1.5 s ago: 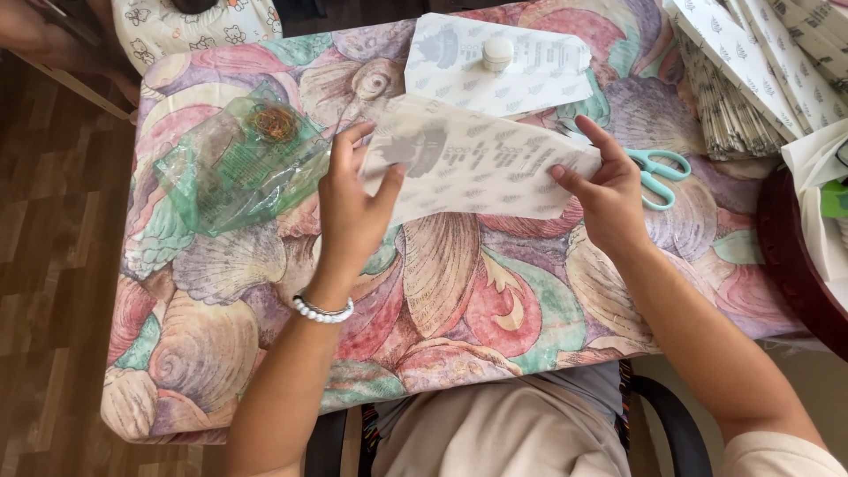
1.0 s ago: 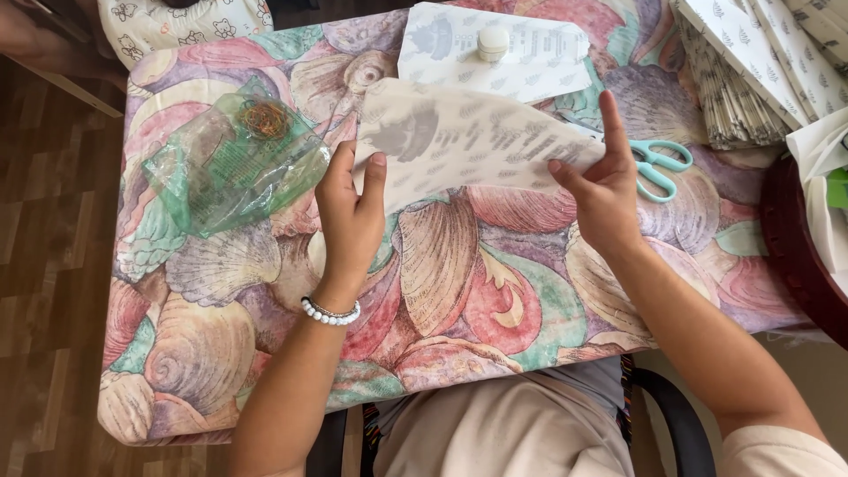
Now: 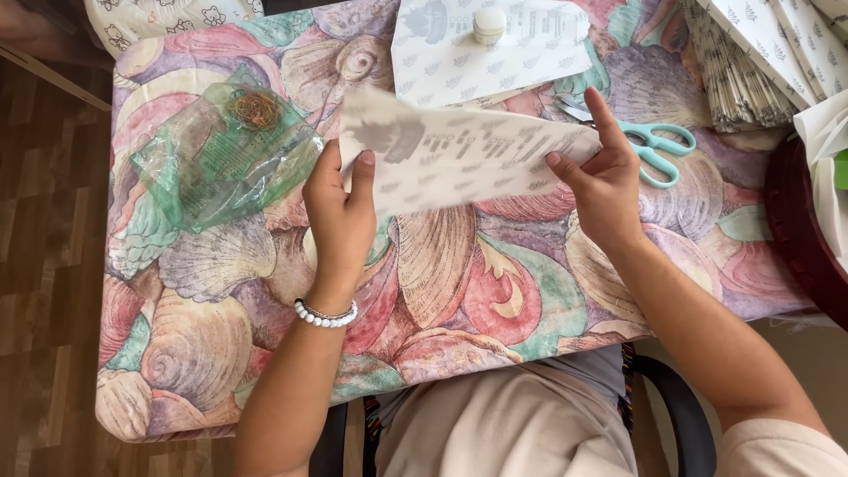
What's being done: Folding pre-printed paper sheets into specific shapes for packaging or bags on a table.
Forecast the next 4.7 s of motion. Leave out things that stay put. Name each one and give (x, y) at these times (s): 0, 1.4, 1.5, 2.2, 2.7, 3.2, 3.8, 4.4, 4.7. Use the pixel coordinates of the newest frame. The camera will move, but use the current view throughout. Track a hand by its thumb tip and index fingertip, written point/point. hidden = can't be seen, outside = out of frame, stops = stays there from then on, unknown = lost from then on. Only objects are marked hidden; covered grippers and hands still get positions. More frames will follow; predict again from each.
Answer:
white leaf-printed paper sheet: (457, 154) (459, 137) (452, 138) (480, 251) (480, 252) (479, 250) (476, 253) (475, 260) (485, 260)
left hand: (366, 149)/(371, 136) (370, 155)/(370, 152) (370, 157)/(372, 153) (379, 203)/(352, 160) (407, 192)/(406, 194) (398, 192)/(398, 199) (407, 200)/(407, 205) (354, 201)/(366, 196) (419, 221)/(439, 186)
right hand: (548, 158)/(599, 86) (528, 122)/(558, 59) (499, 111)/(508, 71) (478, 170)/(479, 167) (463, 185)/(468, 183) (476, 185)/(470, 186) (478, 192)/(463, 195) (482, 193)/(451, 198) (488, 192)/(464, 197)

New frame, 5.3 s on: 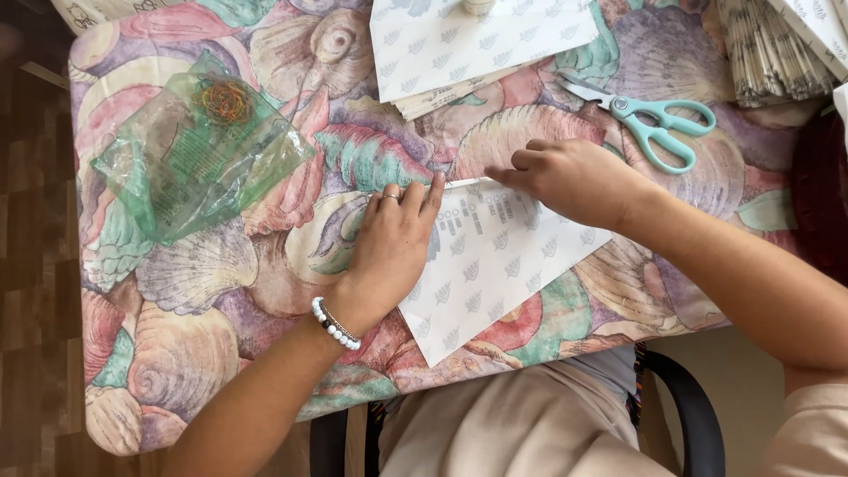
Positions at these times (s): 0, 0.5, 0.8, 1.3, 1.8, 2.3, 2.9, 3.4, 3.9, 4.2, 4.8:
white leaf-printed paper sheet: (484, 254) (483, 259) (482, 256) (483, 251) (485, 253) (483, 247) (473, 251) (487, 245) (560, 151) (499, 128) (556, 211)
left hand: (416, 224)/(440, 179) (418, 229)/(442, 186) (420, 221)/(448, 187) (449, 217)/(468, 184) (452, 213)/(480, 186) (444, 212)/(480, 179) (378, 228)/(422, 189) (507, 209)/(496, 168) (503, 140)/(496, 139) (443, 159)/(439, 141) (425, 193)/(426, 164)
right hand: (526, 182)/(507, 182) (529, 189)/(498, 187) (528, 185)/(493, 187) (548, 184)/(529, 183) (549, 183)/(522, 183) (610, 180)/(582, 175) (519, 204)/(508, 175) (658, 183)/(641, 160) (602, 198)/(639, 123) (555, 168)/(563, 137) (554, 167)/(522, 139)

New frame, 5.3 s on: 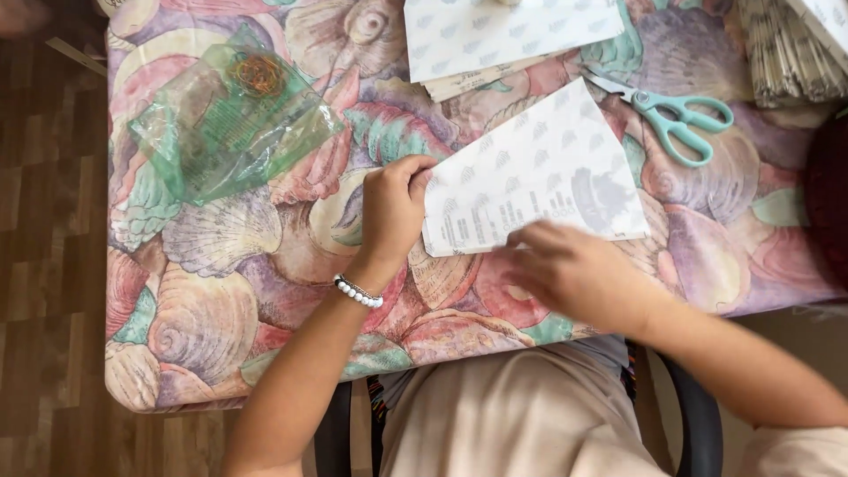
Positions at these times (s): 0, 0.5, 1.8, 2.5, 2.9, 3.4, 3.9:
white leaf-printed paper sheet: (537, 186) (551, 197) (538, 202) (546, 202) stops
left hand: (426, 168)/(437, 162) (440, 231)/(453, 225) (457, 261)/(464, 255) (453, 267)/(471, 254) (470, 267)/(478, 259) (473, 258)/(483, 249) (477, 258)/(488, 249)
right hand: (510, 279)/(507, 268) (502, 288)/(490, 263) (569, 229)/(560, 231) (545, 237)/(542, 238) (554, 233)/(548, 238) (584, 222)/(580, 226) (549, 227)/(548, 233)

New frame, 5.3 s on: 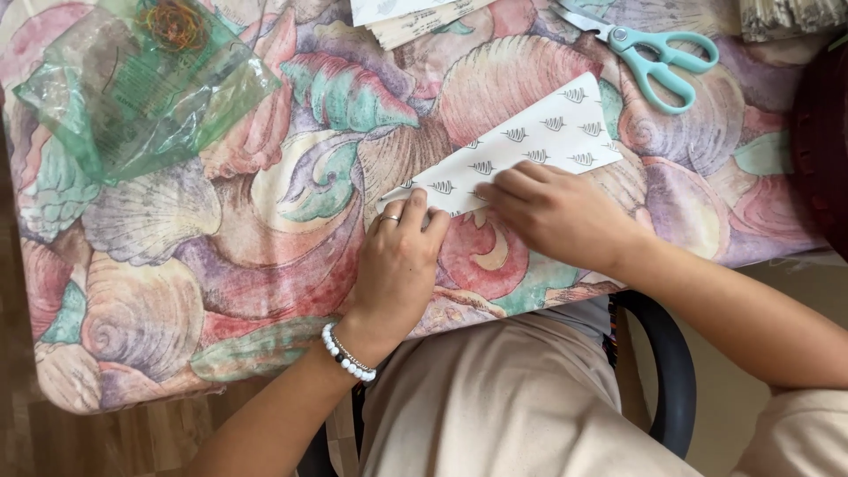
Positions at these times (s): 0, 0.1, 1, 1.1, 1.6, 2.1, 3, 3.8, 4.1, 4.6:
white leaf-printed paper sheet: (510, 155) (514, 152) (503, 152) (505, 150) (511, 152) (511, 154) (516, 154) (495, 163) (505, 159) (516, 155)
left hand: (426, 226)/(433, 215) (426, 227)/(435, 215) (409, 230)/(434, 220) (408, 232)/(434, 222) (400, 230)/(430, 220) (423, 240)/(438, 217) (419, 227)/(436, 207) (424, 239)/(464, 204) (443, 230)/(464, 213) (453, 220)/(468, 215)
right hand: (494, 204)/(493, 198) (467, 208)/(468, 196) (460, 208)/(440, 178) (457, 209)/(437, 180) (467, 218)/(467, 210) (485, 205)/(478, 208) (457, 206)/(440, 184) (525, 141)/(508, 123) (539, 149)/(538, 111) (592, 172)/(580, 173)

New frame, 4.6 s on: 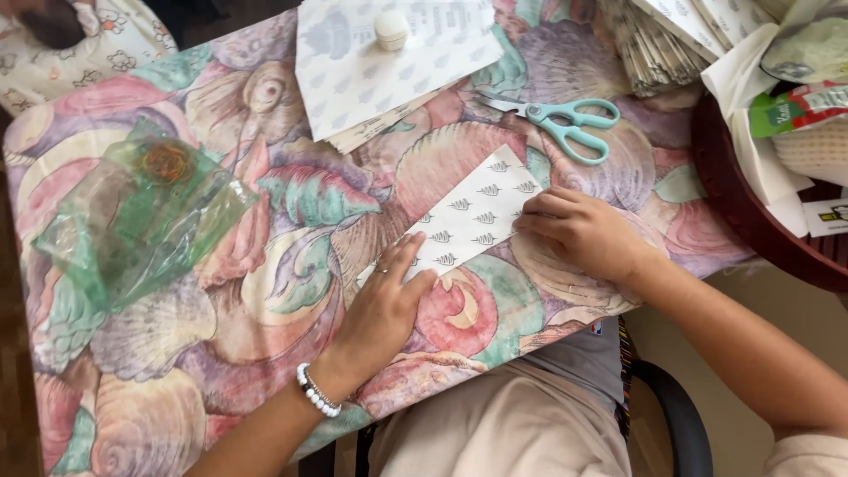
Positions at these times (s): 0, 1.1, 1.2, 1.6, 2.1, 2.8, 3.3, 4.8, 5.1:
left hand: (420, 287)/(433, 280) (414, 286)/(439, 277) (416, 282)/(440, 278) (419, 282)/(438, 280) (418, 281)/(436, 270) (420, 283)/(449, 256) (420, 280)/(448, 256) (373, 324)/(390, 299) (389, 307)/(387, 266)
right hand: (532, 225)/(523, 226) (515, 236)/(511, 237) (516, 237)/(509, 238) (525, 232)/(520, 232) (522, 240)/(521, 236) (507, 246)/(505, 239) (447, 240)/(439, 215) (423, 252)/(397, 223) (499, 192)/(481, 173)

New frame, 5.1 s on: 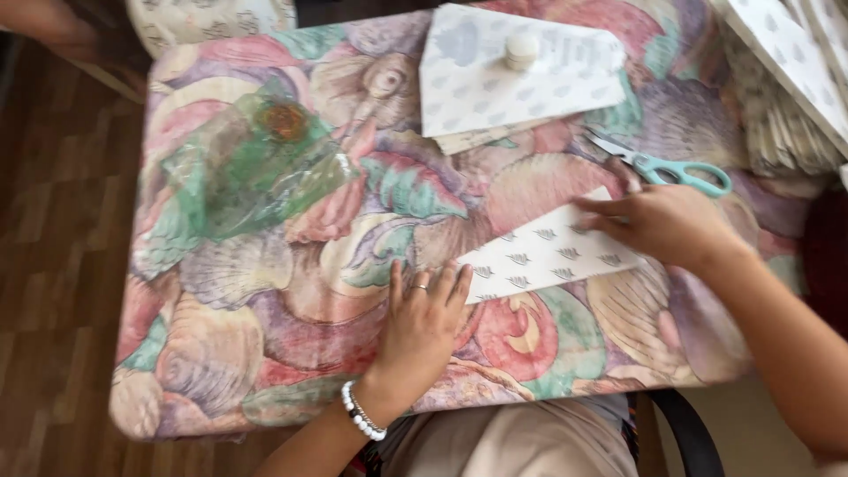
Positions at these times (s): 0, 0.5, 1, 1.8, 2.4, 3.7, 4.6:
white leaf-printed paper sheet: (550, 252) (550, 254) (553, 260) (822, 24) (826, 48) stops
white leaf-printed paper sheet: (515, 72) (515, 72) (515, 72) (515, 72) (515, 72) (514, 63) (473, 99)
small white jar: (521, 52) (521, 52) (521, 52) (521, 52) (521, 52) (521, 52) (502, 77)
left hand: (459, 307)/(468, 268) (462, 300)/(460, 257) (471, 299)/(472, 252) (435, 327)/(438, 277) (420, 173)/(415, 167) (459, 130)/(462, 128) (392, 44)/(420, 79)
right hand: (591, 228)/(576, 205) (589, 216)/(584, 194) (563, 220)/(552, 212) outside (494, 138)/(489, 116) (487, 107)/(485, 107) (469, 144)/(461, 97)

